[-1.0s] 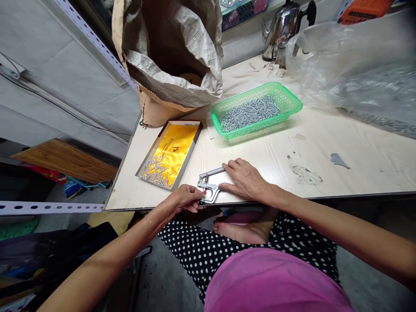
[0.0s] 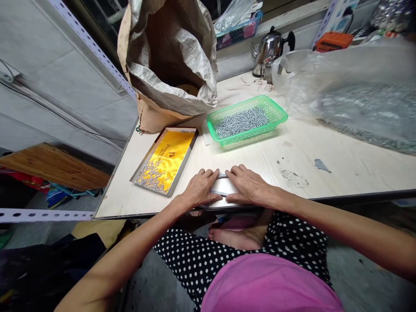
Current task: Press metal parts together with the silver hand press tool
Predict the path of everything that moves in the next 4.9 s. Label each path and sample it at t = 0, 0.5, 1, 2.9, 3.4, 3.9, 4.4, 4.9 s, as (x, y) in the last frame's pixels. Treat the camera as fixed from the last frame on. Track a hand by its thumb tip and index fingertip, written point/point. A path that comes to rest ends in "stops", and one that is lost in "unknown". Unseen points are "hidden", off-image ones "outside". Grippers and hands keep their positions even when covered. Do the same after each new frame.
silver hand press tool: (218, 187) (217, 179) (217, 182) (206, 186) (206, 186) (206, 186) (212, 187) (213, 184)
left hand: (220, 196)/(220, 174) (220, 181)/(214, 177) (222, 187)/(219, 174) (83, 247)/(44, 219) unknown
right hand: (228, 197)/(227, 179) (224, 176)/(226, 175) (225, 175)/(224, 167) unknown

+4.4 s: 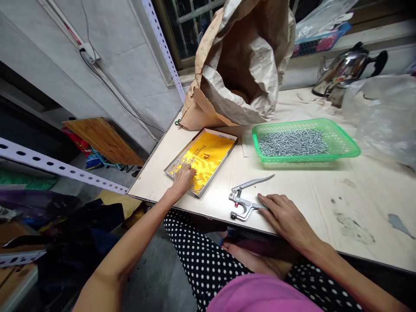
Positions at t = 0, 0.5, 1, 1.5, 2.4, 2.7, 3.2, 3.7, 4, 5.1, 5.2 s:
silver hand press tool: (248, 202) (248, 199) (248, 199) (250, 201) (249, 203) (259, 202) (259, 201) (259, 202) (258, 198) (250, 195) (250, 195)
left hand: (194, 173)/(195, 177) (238, 201)/(235, 203) (244, 206)/(237, 209) (247, 212)/(239, 212) (243, 207)/(238, 207) (259, 210)/(264, 191) (262, 210)/(261, 193) (268, 205)/(262, 200) (264, 206)/(262, 196) (249, 173)/(244, 179) (266, 143)/(258, 145)
right hand: (261, 209)/(257, 198) (261, 205)/(258, 203) (264, 204)/(261, 204) (259, 209)/(260, 187) (265, 210)/(264, 195) (265, 211)/(260, 187) (270, 214)/(271, 197) (267, 202)/(269, 198) (269, 204)/(269, 196) (270, 202)/(259, 194) (269, 202)/(259, 194)

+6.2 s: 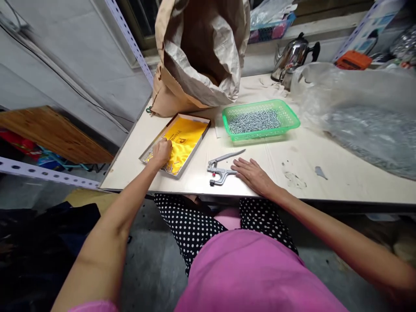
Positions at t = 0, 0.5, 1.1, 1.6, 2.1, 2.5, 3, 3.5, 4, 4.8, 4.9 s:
silver hand press tool: (223, 171) (223, 171) (224, 170) (225, 171) (224, 174) (226, 176) (222, 176) (224, 175) (224, 175) (233, 169) (233, 170)
left hand: (171, 147)/(172, 148) (195, 159)/(196, 161) (216, 173)/(214, 176) (215, 176)/(212, 180) (222, 183)/(212, 189) (221, 184)/(212, 190) (221, 184)/(215, 190) (220, 183)/(214, 188) (217, 182)/(213, 187) (236, 172)/(232, 165) (235, 171)/(232, 166)
right hand: (237, 174)/(231, 168) (236, 174)/(230, 168) (241, 172)/(235, 171) (242, 172)/(237, 173) (239, 174)/(239, 176) (238, 177)/(240, 177) (227, 155)/(227, 159) (234, 181)/(229, 155) (235, 177)/(235, 164) (240, 171)/(238, 164) (239, 169)/(238, 165)

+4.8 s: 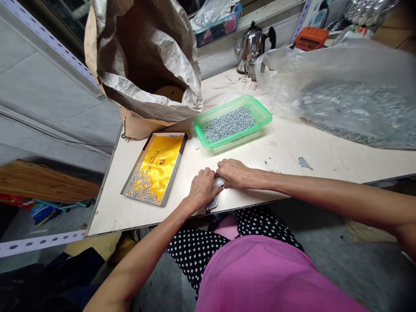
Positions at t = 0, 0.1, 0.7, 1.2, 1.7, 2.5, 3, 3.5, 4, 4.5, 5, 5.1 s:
silver hand press tool: (218, 183) (218, 183) (212, 182) (211, 186) (211, 185) (212, 183) (212, 183) (212, 183) (214, 187) (213, 190) (219, 187) (220, 186)
left hand: (221, 186)/(215, 179) (220, 186)/(216, 181) (225, 196)/(225, 183) (238, 204)/(232, 189) unknown
right hand: (224, 184)/(221, 177) (223, 182)/(221, 178) (224, 173)/(224, 171) (201, 201)/(202, 203) (186, 177)/(186, 179) (216, 187)/(218, 186) (219, 186)/(220, 185) (219, 185)/(221, 185) (221, 193)/(215, 173) (222, 192)/(214, 175) (230, 193)/(220, 171) (231, 191)/(226, 175)

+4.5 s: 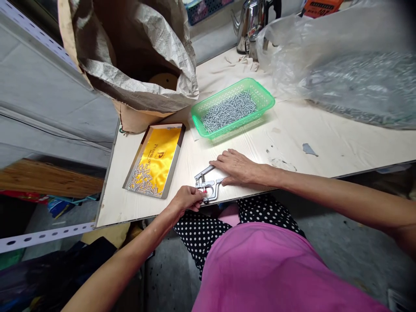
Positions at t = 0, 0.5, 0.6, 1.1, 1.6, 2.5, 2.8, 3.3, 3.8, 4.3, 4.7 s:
silver hand press tool: (212, 181) (218, 178) (220, 177) (220, 176) (211, 180) (205, 189) (205, 189) (206, 188) (210, 183) stops
left hand: (209, 194)/(202, 201) (222, 185)/(220, 165) (223, 184)/(220, 167) (222, 178)/(218, 175) (243, 194)/(237, 178) (152, 190)/(155, 188) (145, 181)/(147, 183) (144, 179)/(147, 178) (199, 189)/(200, 193) (203, 193)/(203, 197) (205, 195)/(204, 202)
right hand: (222, 183)/(212, 166) (229, 184)/(219, 162) (231, 181)/(225, 166) (226, 172)/(227, 172) (223, 155)/(224, 155) (185, 161)/(186, 164) (213, 115)/(213, 107) (217, 165)/(216, 164) (220, 186)/(218, 182) (220, 183)/(220, 182) (219, 189)/(210, 162)

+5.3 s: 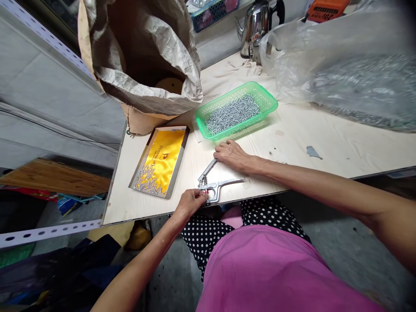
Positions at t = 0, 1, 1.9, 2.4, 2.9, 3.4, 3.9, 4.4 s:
silver hand press tool: (215, 183) (217, 185) (216, 178) (217, 178) (208, 186) (203, 187) (203, 174) (203, 180)
left hand: (209, 196)/(206, 202) (209, 195)/(207, 200) (221, 181)/(216, 171) (221, 179)/(217, 173) (248, 203)/(238, 180) (249, 203)/(239, 182) (246, 197)/(237, 177) (163, 173)/(167, 171)
right hand: (218, 157)/(219, 160) (226, 182)/(230, 171) (225, 179)/(221, 169) (224, 179)/(223, 171) (218, 170)/(216, 171) (204, 177)/(203, 178) unknown

